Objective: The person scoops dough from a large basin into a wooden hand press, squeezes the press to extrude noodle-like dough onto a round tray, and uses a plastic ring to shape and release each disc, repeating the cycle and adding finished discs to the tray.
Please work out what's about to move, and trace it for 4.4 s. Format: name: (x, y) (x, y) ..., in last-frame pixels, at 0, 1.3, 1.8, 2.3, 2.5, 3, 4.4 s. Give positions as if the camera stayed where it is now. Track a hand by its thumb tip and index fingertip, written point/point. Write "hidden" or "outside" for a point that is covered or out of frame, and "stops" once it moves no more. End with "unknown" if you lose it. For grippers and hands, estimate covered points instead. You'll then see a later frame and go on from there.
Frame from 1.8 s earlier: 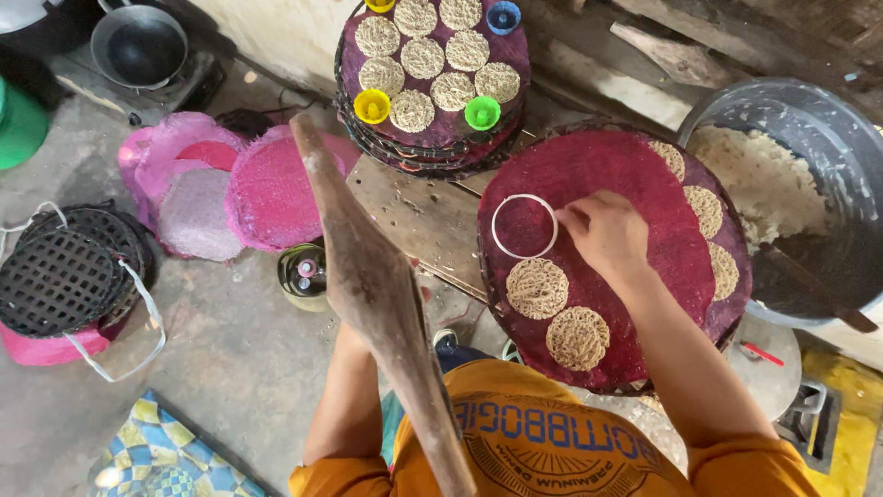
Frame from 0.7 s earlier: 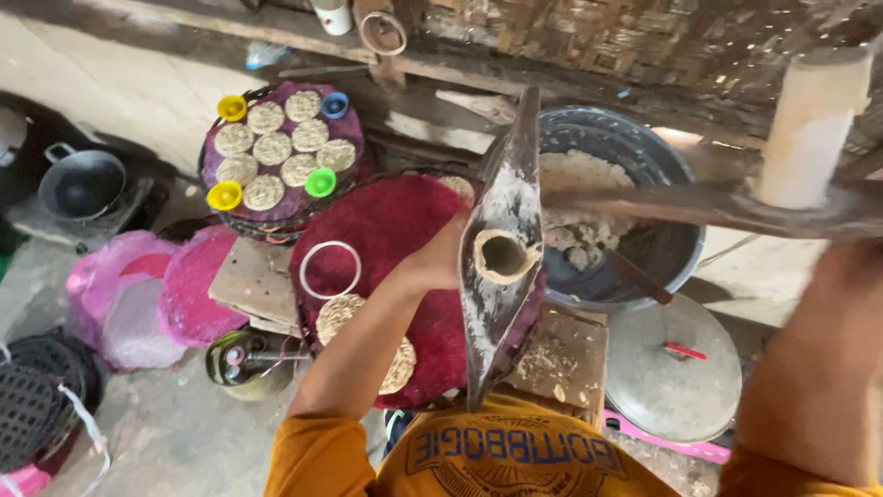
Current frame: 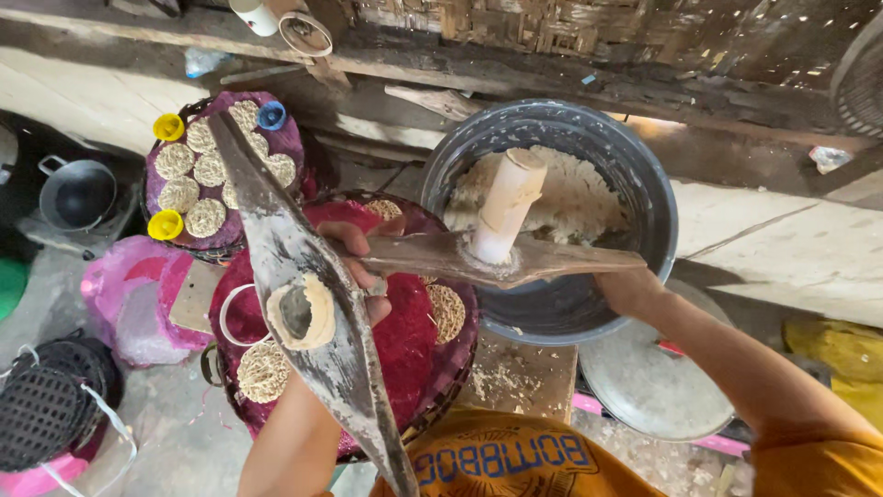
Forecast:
wooden press handle with metal barrel: (304, 312) (338, 295) (421, 286) (521, 244) (520, 230) (507, 222) (476, 210)
wooden press handle with white plunger: (493, 255) (500, 254) (489, 333) (542, 317) (549, 304) (540, 291) (518, 289)
wooden-handled spatula: hidden (634, 253) (635, 243) (680, 191) (675, 166) (661, 152) (676, 126)
left hand: (398, 302)/(368, 288) (414, 287)/(398, 265) (449, 315)/(443, 271) (530, 264)/(525, 222) (527, 254)/(519, 223) (508, 233)/(498, 209) (492, 215)/(489, 183)
right hand: (597, 276)/(581, 259) (610, 263)/(615, 261) (673, 262)/(662, 242) (733, 195)/(698, 159) (682, 196)/(631, 165) (682, 174)/(699, 136) (659, 145)/(683, 117)

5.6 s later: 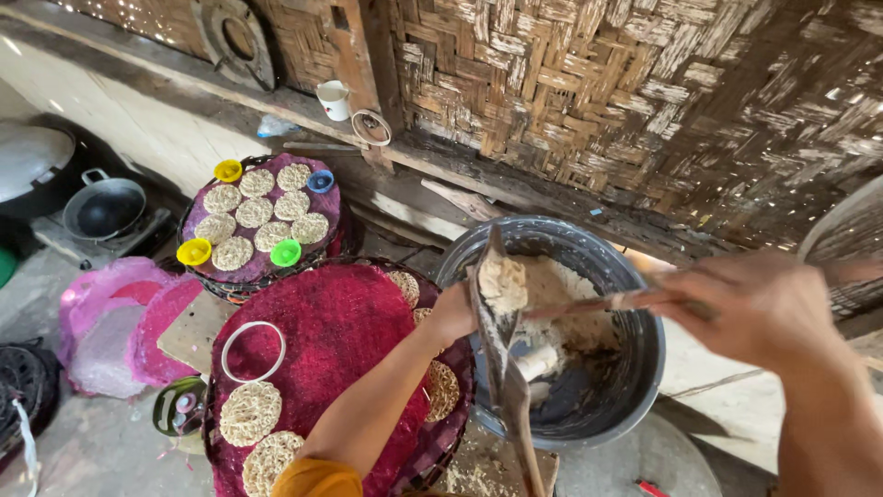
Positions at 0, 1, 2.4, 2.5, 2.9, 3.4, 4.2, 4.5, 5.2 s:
wooden press handle with metal barrel: (494, 300) (548, 292) (447, 258) (407, 256) (306, 367) (261, 380) (218, 373) (251, 365) (287, 347)
wooden press handle with white plunger: (516, 384) (566, 351) (504, 343) (485, 343) (469, 417) (275, 367) (273, 368) (298, 349) (317, 335)
wooden-handled spatula: (655, 297) (593, 289) (630, 336) (620, 347) (552, 405) stops
left hand: (497, 309)/(494, 292) (541, 291)/(532, 282) (456, 249)/(465, 244) (431, 250)/(439, 245) (344, 393)/(337, 309) (278, 411)/(275, 370) (86, 317)/(165, 220) (186, 246)/(220, 199) (210, 222)/(216, 224)
right hand: (645, 298)/(662, 278) (619, 311)/(619, 298) (622, 347)/(638, 344) (601, 341)/(621, 333) (491, 389)/(455, 424) (303, 471)/(269, 395) (343, 454)/(342, 412) (351, 426)/(348, 403) (354, 388)/(377, 397)

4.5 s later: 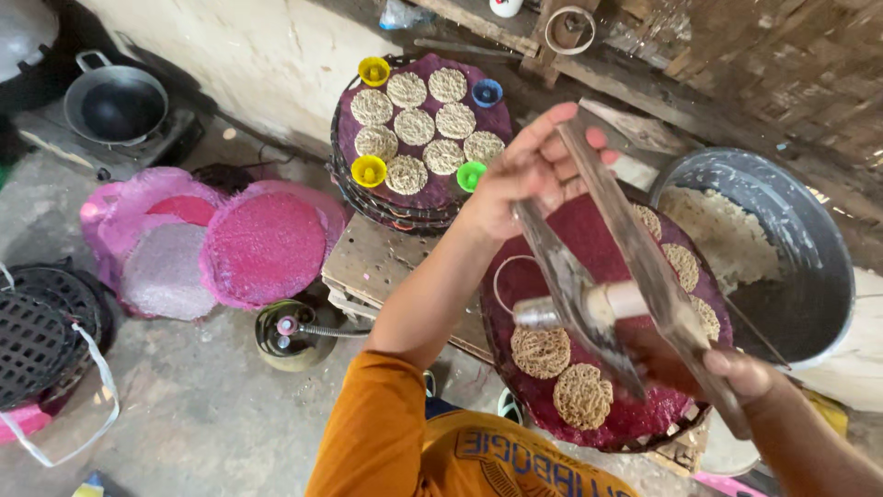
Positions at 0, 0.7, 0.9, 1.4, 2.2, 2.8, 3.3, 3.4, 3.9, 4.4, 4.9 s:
white plastic ring: (524, 286) (524, 286) (524, 286) (524, 286) (524, 286) (515, 283) (582, 286) (607, 321) (606, 362) (619, 370) (635, 381)
wooden press handle with metal barrel: (574, 301) (535, 279) (544, 265) (537, 297) (551, 246) (398, 310) (399, 354) (390, 354) (436, 389) (611, 360) (674, 365)
wooden press handle with white plunger: (662, 287) (579, 267) (587, 253) (579, 295) (593, 243) (361, 295) (349, 348) (344, 358) (385, 408) (651, 341) (714, 350)
left hand: (525, 169)/(566, 112) (427, 135)/(466, 139) (446, 122)/(479, 129) (448, 159)/(477, 168) (463, 156)/(521, 121) (396, 258)/(394, 244) (391, 326)/(399, 327) (421, 332)/(421, 337) (472, 328)/(483, 367) (635, 355)/(595, 317) (562, 227)/(628, 219)
right hand: (712, 361)/(617, 334) (613, 319)/(591, 325) (622, 312)/(600, 288) (611, 354)/(599, 329) (601, 314)/(591, 270) (545, 275)/(556, 276) (616, 289)/(624, 286) (641, 318)/(649, 312) (640, 354)/(643, 348) (723, 421)/(646, 401) (757, 369)/(708, 395)

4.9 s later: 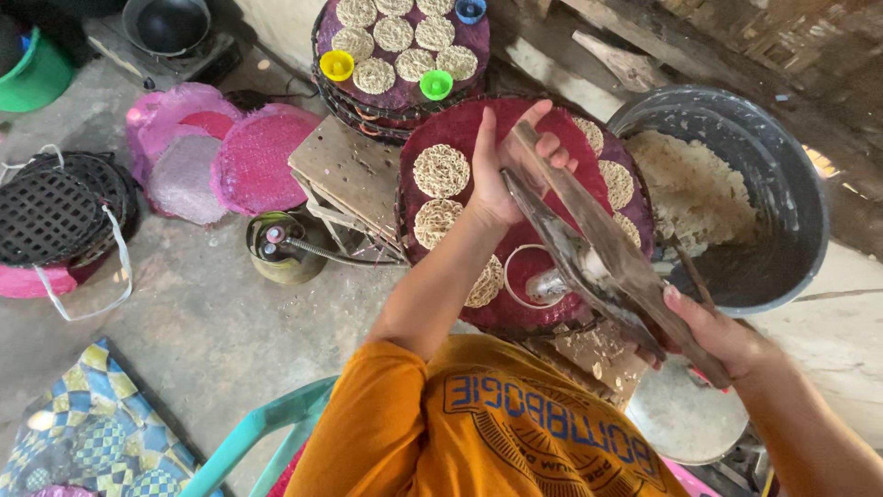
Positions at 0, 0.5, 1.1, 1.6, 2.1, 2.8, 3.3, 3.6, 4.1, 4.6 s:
wooden press handle with metal barrel: (579, 272) (551, 268) (566, 277) (559, 248) (687, 198) (685, 186) (621, 136) (625, 142) (657, 162) (641, 198)
wooden press handle with white plunger: (621, 260) (580, 257) (596, 276) (572, 238) (751, 181) (873, 224) (788, 178) (783, 174) (800, 188) (739, 245)
wooden-handled spatula: (693, 273) (693, 273) (693, 273) (693, 273) (693, 273) (693, 273) (741, 270) (765, 269) (729, 292) (769, 291)
left hand: (482, 111)/(546, 107) (451, 122)/(495, 118) (479, 142)/(518, 151) (429, 85)/(503, 76) (648, 216)/(644, 195) (694, 204)/(717, 156) (678, 165)/(663, 152) (668, 176)/(668, 152) (701, 198)/(709, 171) (669, 246)/(684, 198)
right hand: (667, 290)/(623, 322) (625, 286)/(605, 320) (644, 311)/(648, 351) (609, 300)/(609, 284) (725, 190)/(741, 163) outside (692, 282)/(674, 257) (746, 280)/(727, 271) (711, 312)/(698, 298) (775, 304)/(759, 288)

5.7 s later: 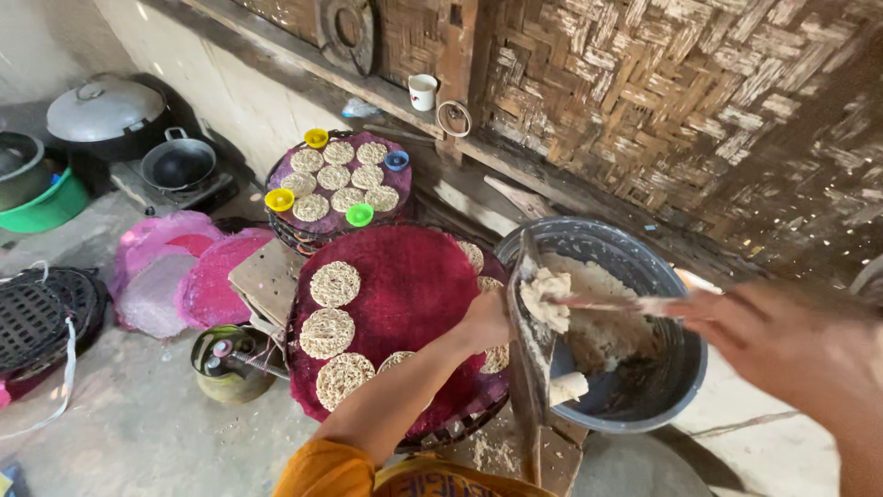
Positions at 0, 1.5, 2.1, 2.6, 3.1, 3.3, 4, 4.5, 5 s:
wooden press handle with metal barrel: (528, 306) (551, 322) (544, 304) (563, 302) (582, 299) (554, 282) (389, 340) (396, 366) (427, 346)
wooden press handle with white plunger: (534, 393) (541, 402) (556, 378) (565, 383) (572, 382) (556, 380) (538, 361) (427, 334) (476, 325)
wooden-handled spatula: (655, 306) (659, 311) (617, 337) (650, 353) (662, 345) (647, 353) (612, 363) (585, 371) (585, 371)
left hand: (529, 320)/(523, 309) (547, 337)/(540, 320) (548, 309)/(541, 289) (564, 300)/(561, 286) (583, 304)/(576, 296) (562, 290)/(566, 277) (410, 364)/(421, 291) (406, 391)/(406, 349) (420, 380)/(432, 316)
right hand: (684, 323)/(682, 294) (610, 325)/(611, 315) (625, 353)/(625, 341) (638, 349)/(655, 342) (648, 334)/(665, 329) (649, 354)/(653, 349) (575, 384)/(498, 349) (440, 420)/(437, 337) (517, 416)/(477, 364)

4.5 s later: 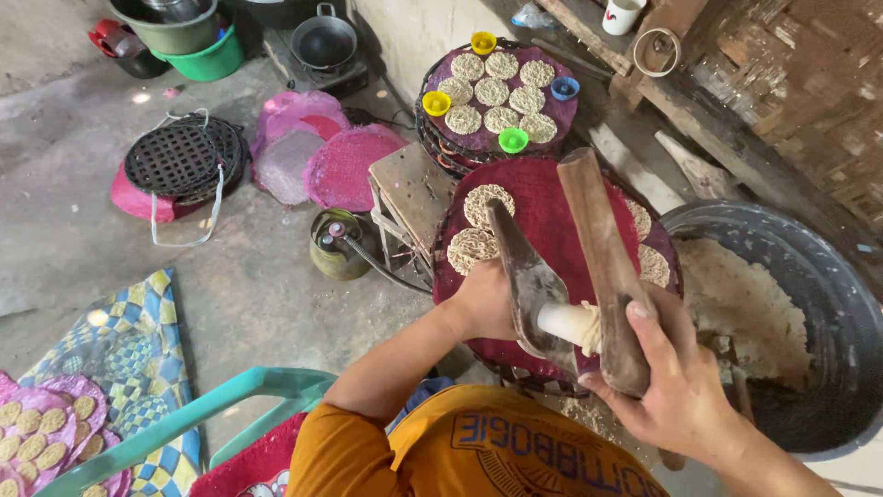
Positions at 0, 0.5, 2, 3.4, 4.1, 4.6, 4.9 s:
white plastic ring: (547, 316) (547, 316) (547, 316) (547, 338) (538, 279) (530, 275) (530, 275)
wooden press handle with metal barrel: (535, 304) (576, 296) (577, 331) (341, 290) (383, 284) (476, 261) (531, 247)
wooden press handle with white plunger: (614, 290) (644, 293) (626, 321) (283, 292) (327, 280) (401, 261) (590, 235)
left hand: (539, 330)/(551, 291) (558, 326)/(587, 268) (505, 183)/(534, 186) (392, 301)/(379, 269) (410, 290)/(399, 262) (441, 273)/(423, 248) (527, 265)/(533, 216)
right hand: (591, 376)/(641, 300) (678, 402)/(621, 331) (687, 399)/(647, 385) (573, 327)/(584, 329) (566, 270)/(576, 273) (564, 280)/(565, 264) (621, 306)/(582, 267)

